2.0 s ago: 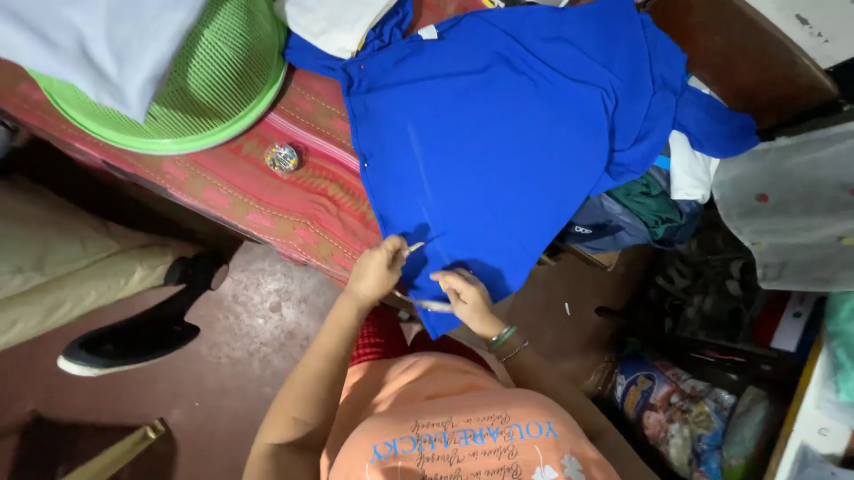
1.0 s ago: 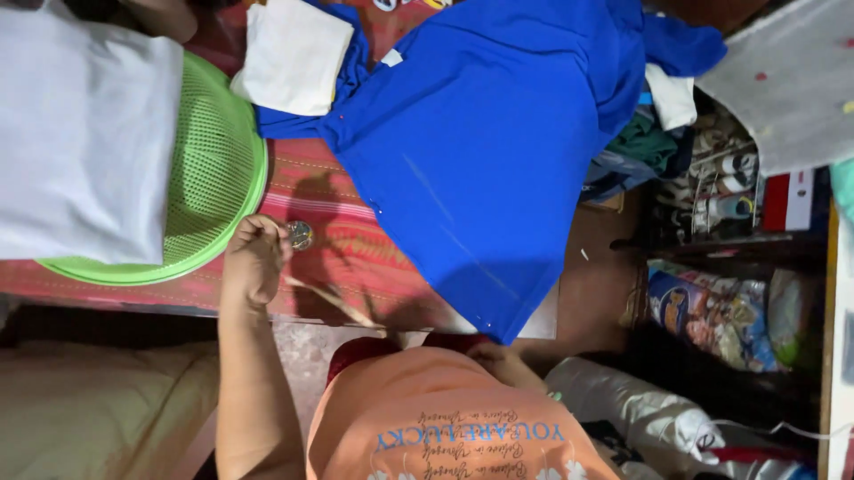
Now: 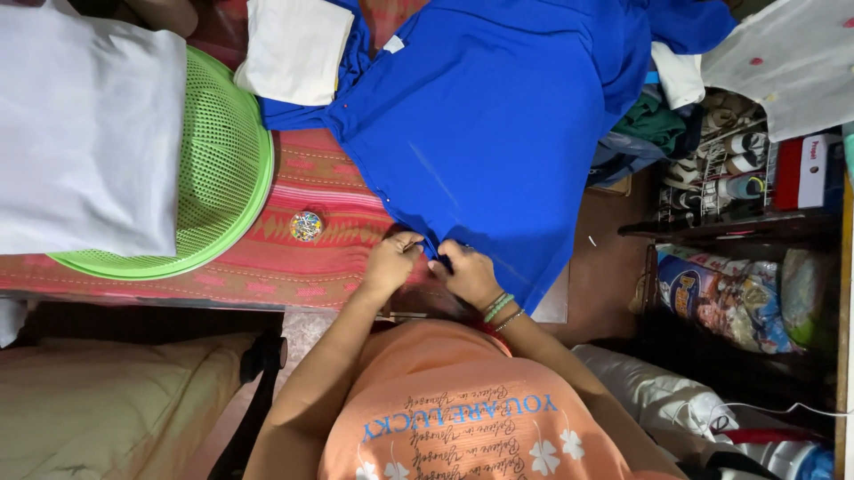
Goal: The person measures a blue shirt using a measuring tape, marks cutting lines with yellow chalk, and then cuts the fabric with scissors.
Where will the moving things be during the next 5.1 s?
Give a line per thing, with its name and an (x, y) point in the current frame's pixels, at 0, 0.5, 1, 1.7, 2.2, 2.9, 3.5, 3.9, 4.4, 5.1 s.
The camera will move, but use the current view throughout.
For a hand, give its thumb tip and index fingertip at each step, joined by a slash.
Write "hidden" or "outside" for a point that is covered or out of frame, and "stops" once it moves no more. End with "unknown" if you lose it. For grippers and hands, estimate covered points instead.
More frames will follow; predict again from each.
left hand: (420, 245)/(424, 239) (424, 255)/(433, 249) (428, 265)/(431, 258) (422, 262)/(429, 261) (422, 263)/(420, 263) (432, 256)/(422, 258) (427, 261)/(425, 259) (434, 275)/(436, 265) (426, 274)/(438, 265) (424, 273)/(437, 264)
right hand: (431, 263)/(441, 252) (439, 258)/(444, 251) (444, 255)/(447, 245) (444, 268)/(447, 253) (440, 268)/(438, 260) (442, 264)/(446, 261) (439, 267)/(444, 256) (466, 225)/(474, 220) (476, 215)/(484, 217) (481, 210)/(488, 215)

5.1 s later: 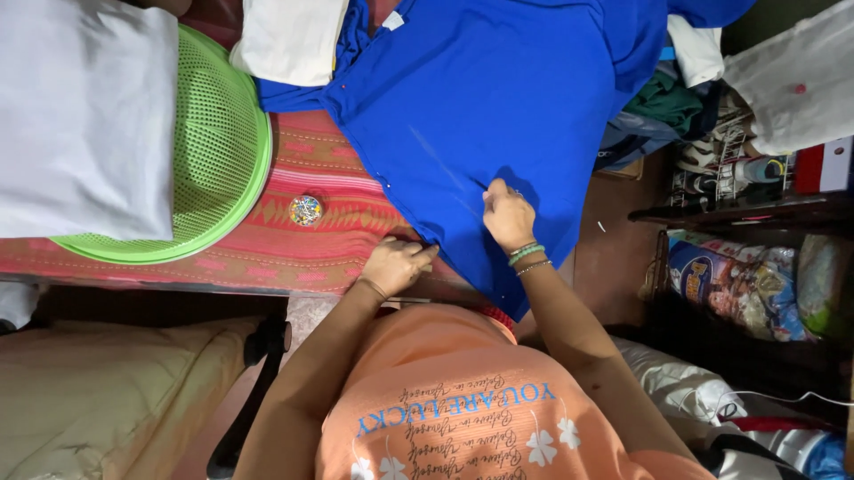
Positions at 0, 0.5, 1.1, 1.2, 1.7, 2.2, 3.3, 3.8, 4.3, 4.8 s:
left hand: (427, 258)/(440, 248) (426, 260)/(432, 253) (424, 245)/(432, 238) (428, 247)/(433, 245) (427, 240)/(426, 241) (429, 237)/(430, 238) (430, 245)/(431, 243) (421, 227)/(422, 229) (431, 241)/(432, 243) (434, 242)/(432, 244)
right hand: (485, 193)/(493, 198) (437, 254)/(439, 245) (442, 256)/(438, 243) (442, 257)/(438, 243) (448, 257)/(443, 250) (447, 256)/(448, 249) (446, 247)/(449, 245) stops

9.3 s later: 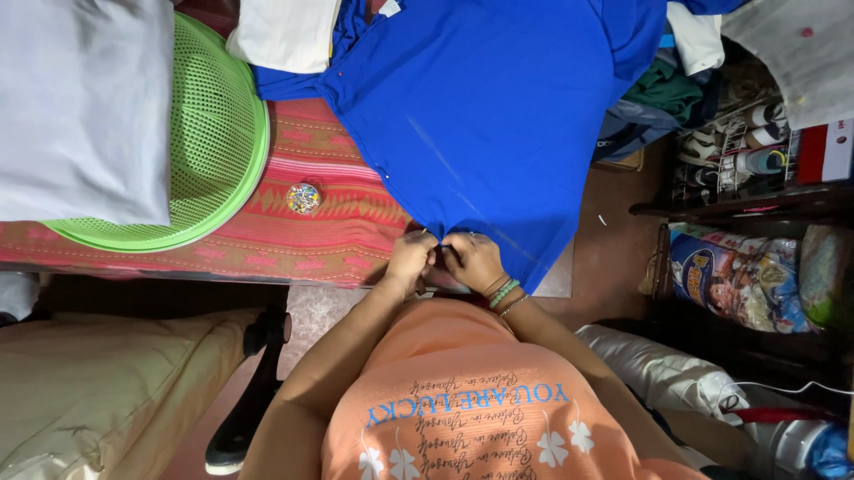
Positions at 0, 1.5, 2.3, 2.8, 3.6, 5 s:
blue shirt: (488, 101) (493, 107) (512, 98) (510, 100) (510, 102) (500, 119)
measuring tape: (423, 291) (426, 304) (443, 293) (443, 294) (440, 296) (434, 305)
right hand: (443, 249)/(440, 241) (455, 274)/(449, 250) (327, 202)/(322, 196) (327, 197)/(319, 192) (305, 186)/(302, 180) (457, 252)/(452, 248)

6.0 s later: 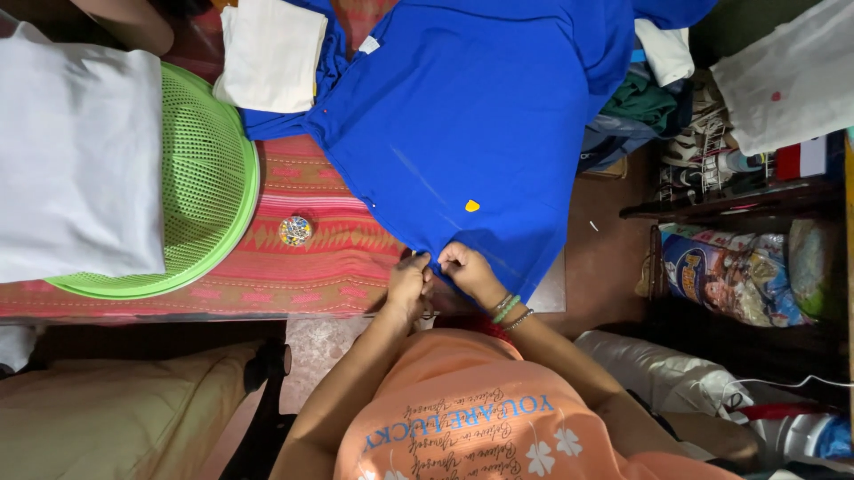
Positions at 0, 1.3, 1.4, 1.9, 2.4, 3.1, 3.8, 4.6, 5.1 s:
measuring tape: (427, 313) (424, 313) (424, 313) (410, 305) (373, 289) (362, 274) (366, 273) (369, 270) (372, 269)
sewing pin: (447, 261) (444, 262) hidden hidden hidden (427, 259) (427, 259) hidden hidden
left hand: (427, 255)/(428, 265) (426, 254)/(428, 269) (423, 253)/(422, 263) (396, 228)/(388, 234) (371, 200)/(363, 199) (371, 197)/(355, 194) (369, 200)/(363, 201) stops
right hand: (439, 264)/(436, 260) (434, 259)/(437, 255) (433, 259)/(433, 255) (451, 307)/(441, 270) (451, 304)/(446, 265) (441, 299)/(435, 259) (441, 303)/(433, 262) (374, 218)/(377, 212) (375, 214)/(380, 212)

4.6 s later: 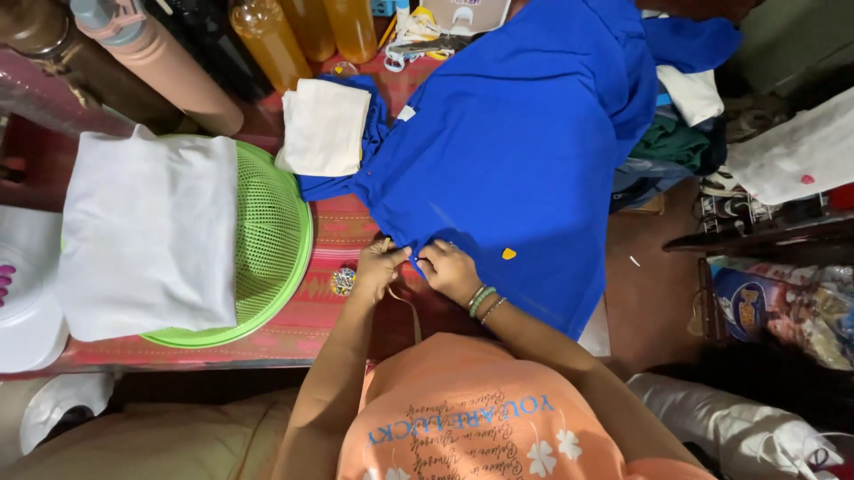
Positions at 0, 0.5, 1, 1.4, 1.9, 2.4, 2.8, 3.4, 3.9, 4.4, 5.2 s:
sewing pin: (415, 259) hidden hidden hidden hidden hidden hidden hidden hidden (441, 256) hidden
right hand: (416, 261)/(418, 255) (417, 257)/(421, 255) (437, 260)/(443, 259) (416, 264)/(417, 252) (417, 257)/(415, 248) (415, 256)/(415, 248) (417, 255)/(416, 253) (423, 258)/(413, 255) (464, 260)/(463, 255) (447, 258)/(452, 258) (421, 252)/(429, 251)

